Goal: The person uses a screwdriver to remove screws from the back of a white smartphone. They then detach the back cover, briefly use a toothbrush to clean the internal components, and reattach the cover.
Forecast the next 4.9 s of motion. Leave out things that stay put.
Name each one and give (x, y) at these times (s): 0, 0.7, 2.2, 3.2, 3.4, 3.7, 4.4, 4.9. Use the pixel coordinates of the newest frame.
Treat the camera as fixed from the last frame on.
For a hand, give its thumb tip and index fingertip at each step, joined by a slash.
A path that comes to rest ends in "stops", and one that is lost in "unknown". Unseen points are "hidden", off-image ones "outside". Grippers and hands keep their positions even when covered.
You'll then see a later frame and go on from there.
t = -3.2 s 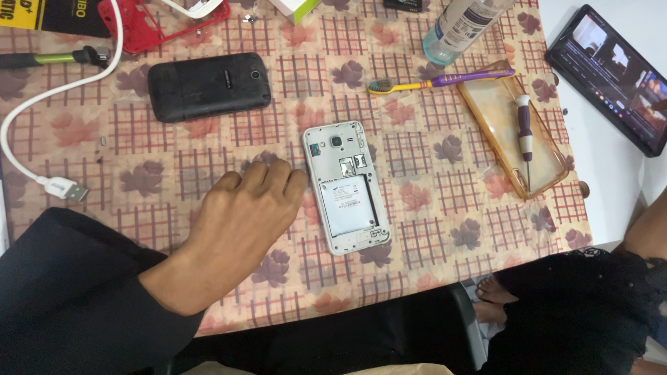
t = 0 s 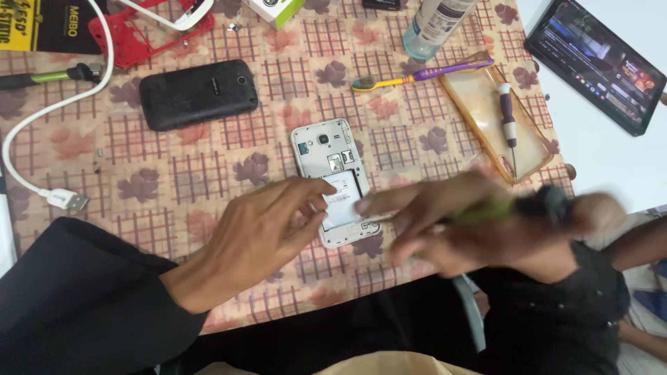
green and black screwdriver: (482, 213) (453, 222) (411, 275) (393, 247) (384, 247) (381, 244) (359, 240) (352, 249)
left hand: (320, 218)/(323, 190) (330, 235)/(335, 199) (334, 261)/(350, 216) (332, 228)/(324, 183) (327, 215)/(317, 175) (318, 206)/(318, 178) (246, 205)/(263, 180) (251, 199)/(262, 191)
right hand: (418, 251)/(513, 204) (517, 236)/(391, 222) (454, 299)/(352, 280) (434, 239)/(363, 252) (392, 249)/(351, 251) (373, 264)/(345, 249) (351, 269)/(358, 225) (349, 254)/(351, 244)

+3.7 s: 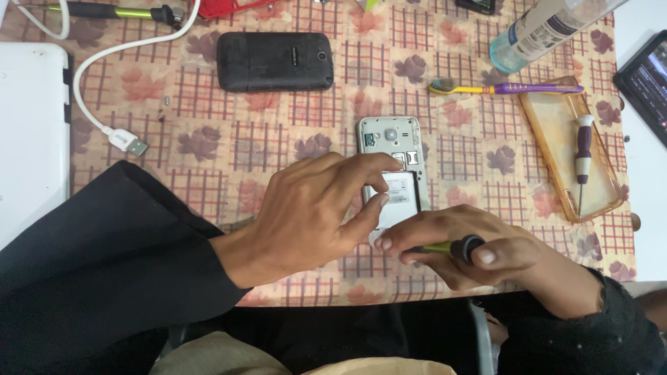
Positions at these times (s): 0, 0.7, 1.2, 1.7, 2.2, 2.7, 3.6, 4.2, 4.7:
green and black screwdriver: (438, 248) (425, 240) (416, 248) (415, 247) (406, 245) (409, 236) outside outside hidden
left hand: (378, 197)/(386, 169) (298, 182)/(321, 159) (303, 176)/(317, 171) (304, 174)/(315, 174) (294, 189)/(304, 186) (312, 175)/(329, 161) (347, 190)/(366, 180) (353, 186)/(361, 181) (361, 198)/(382, 172)
right hand: (424, 267)/(399, 245) (401, 267)/(439, 226) (404, 252)/(426, 244) (392, 266)/(428, 245) (393, 274)/(431, 244) (400, 248)/(426, 223) (654, 163)/outside outside unknown

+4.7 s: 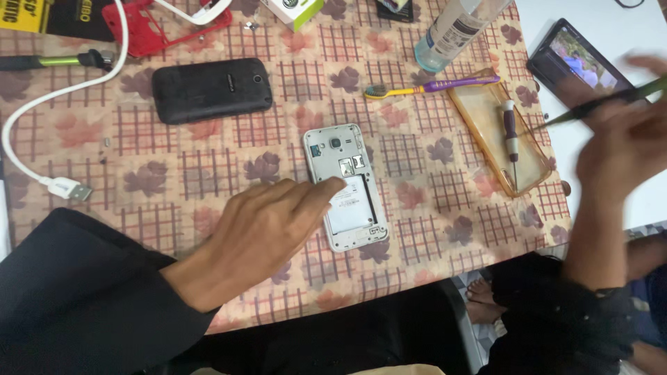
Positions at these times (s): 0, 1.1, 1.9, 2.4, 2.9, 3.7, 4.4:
green and black screwdriver: hidden (449, 243) (433, 251) (425, 256) (407, 253) (401, 250) (393, 247)
left hand: (314, 208)/(329, 181) (341, 232)/(349, 183) (348, 235)/(347, 185) (334, 210)/(331, 169) (280, 191)/(304, 165) (249, 198)/(263, 190) (259, 213)/(284, 185)

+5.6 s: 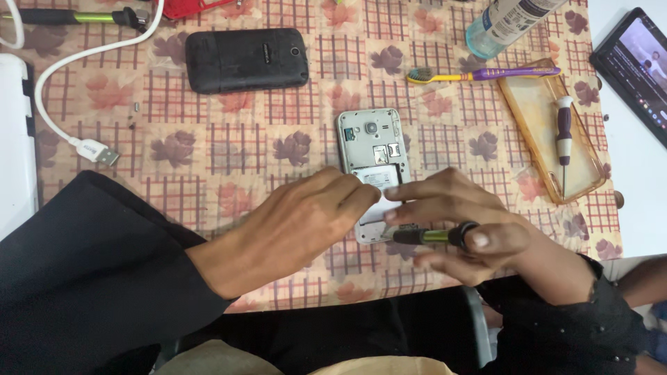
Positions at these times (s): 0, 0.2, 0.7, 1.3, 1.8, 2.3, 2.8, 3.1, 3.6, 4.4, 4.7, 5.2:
green and black screwdriver: (432, 237) (434, 247) (442, 257) (451, 267) (446, 266) (460, 261) (452, 261) (455, 245) (456, 250) (448, 242) (448, 248) (457, 258)
left hand: (336, 212)/(367, 190) (346, 220)/(371, 199) (351, 227)/(373, 208) (366, 239)/(385, 212) (363, 233)/(387, 210) (380, 242)/(386, 202) (373, 215)/(378, 188) (353, 191)/(353, 173) (262, 178)/(292, 156) (325, 189)/(335, 187) (337, 203)/(339, 202) (341, 201)/(347, 195)
right hand: (411, 268)/(456, 238) (414, 276)/(428, 250) (464, 274)/(419, 246) (516, 295)/(419, 244) (500, 296)/(414, 245) (461, 282)/(430, 246) (476, 275)/(433, 254) (430, 252)/(467, 244) (465, 260)/(472, 251) (438, 251)/(465, 244) (432, 263)/(476, 244) (432, 273)/(462, 254)

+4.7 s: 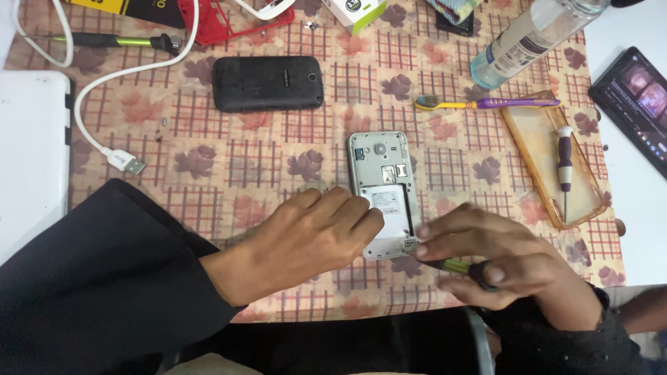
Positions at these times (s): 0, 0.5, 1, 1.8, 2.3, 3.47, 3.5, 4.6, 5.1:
green and black screwdriver: (453, 266) (463, 275) (450, 266) (451, 266) (448, 266) (480, 273) (479, 273) (500, 297) (505, 301)
left hand: (349, 221)/(352, 219) (353, 219)/(359, 214) (350, 219)/(362, 216) (352, 222)/(365, 209) (348, 232)/(373, 217) (385, 255)/(409, 223) (385, 255)/(407, 224) (387, 260)/(403, 229) (387, 259)/(403, 230)
right hand: (439, 281)/(479, 262) (439, 291)/(466, 271) (452, 282)/(463, 262) (455, 277)/(468, 265) (435, 280)/(465, 261) (546, 289)/(443, 260) (540, 291)/(442, 261) (579, 325)/(463, 284) (595, 332)/(461, 287)

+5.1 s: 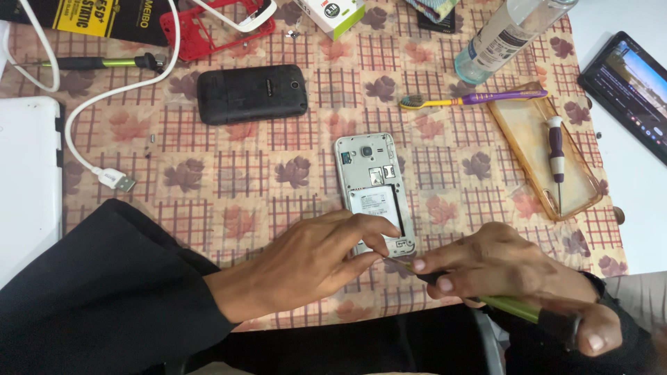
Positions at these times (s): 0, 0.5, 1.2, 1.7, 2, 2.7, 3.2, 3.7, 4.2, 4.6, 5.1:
green and black screwdriver: (492, 300) (504, 272) (457, 254) (452, 252) (450, 254) (444, 255) (450, 254) (455, 255) (448, 251) (446, 253) (446, 247)
left hand: (374, 262)/(389, 232) (373, 252)/(376, 208) (366, 232)/(370, 199) (284, 196)/(317, 176) (285, 208)/(315, 186) (339, 236)/(351, 222) (345, 238)/(364, 219) (334, 235)/(355, 220) (350, 245)/(364, 234) (361, 249)/(366, 238) (363, 261)/(373, 254)
right hand: (579, 328)/(449, 287) (547, 292)/(466, 258) (430, 264)/(469, 243) (449, 270)/(467, 239) (453, 268)/(457, 249) (445, 262)/(445, 249) (460, 273)/(461, 244) (445, 268)/(465, 248) (434, 263)/(469, 237) (444, 262)/(459, 233) (430, 266)/(457, 247)

